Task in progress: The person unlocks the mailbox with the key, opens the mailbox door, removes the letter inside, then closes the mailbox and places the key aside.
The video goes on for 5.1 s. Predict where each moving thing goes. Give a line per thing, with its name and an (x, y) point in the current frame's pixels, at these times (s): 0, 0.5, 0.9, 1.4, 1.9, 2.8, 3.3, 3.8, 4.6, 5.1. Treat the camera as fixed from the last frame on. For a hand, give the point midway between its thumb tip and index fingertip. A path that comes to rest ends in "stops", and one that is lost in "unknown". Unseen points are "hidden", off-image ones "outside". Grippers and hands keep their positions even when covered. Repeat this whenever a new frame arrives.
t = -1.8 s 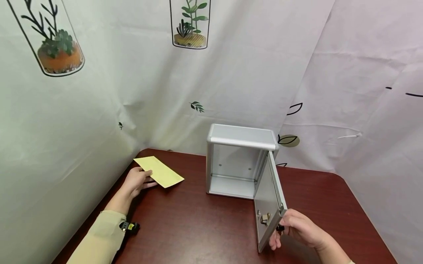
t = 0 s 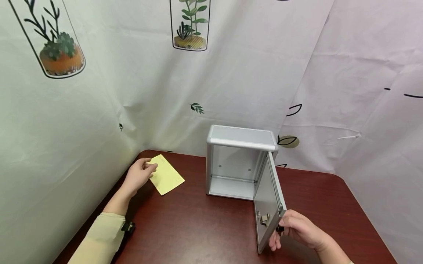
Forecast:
keys with black heads: (280, 229) (279, 229) (279, 230) (278, 229) (269, 230) (247, 219) (235, 211) (227, 199) (224, 195) (223, 190)
left hand: (149, 162) (169, 164) (186, 166) (203, 165) (207, 165) stops
right hand: (277, 236) (276, 236) (276, 237) (275, 237) (266, 234) (241, 224) (229, 214) (220, 203) (216, 198) (215, 192)

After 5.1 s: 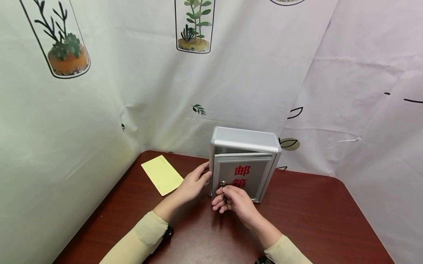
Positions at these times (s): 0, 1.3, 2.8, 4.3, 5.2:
keys with black heads: (224, 191) (223, 185) stops
right hand: (216, 193) (214, 184) (214, 186) (218, 186) (218, 187)

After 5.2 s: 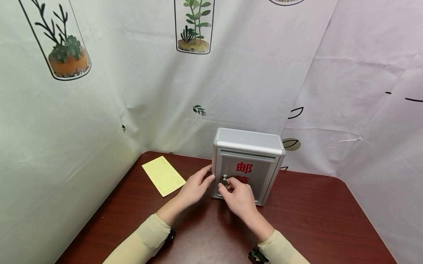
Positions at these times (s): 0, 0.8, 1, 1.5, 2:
keys with black heads: (225, 183) (227, 189) (228, 192) (235, 207) (238, 218)
left hand: (211, 172) (211, 172) (211, 173) (211, 176) (211, 181)
right hand: (219, 188) (219, 195) (221, 200) (230, 215) (234, 228)

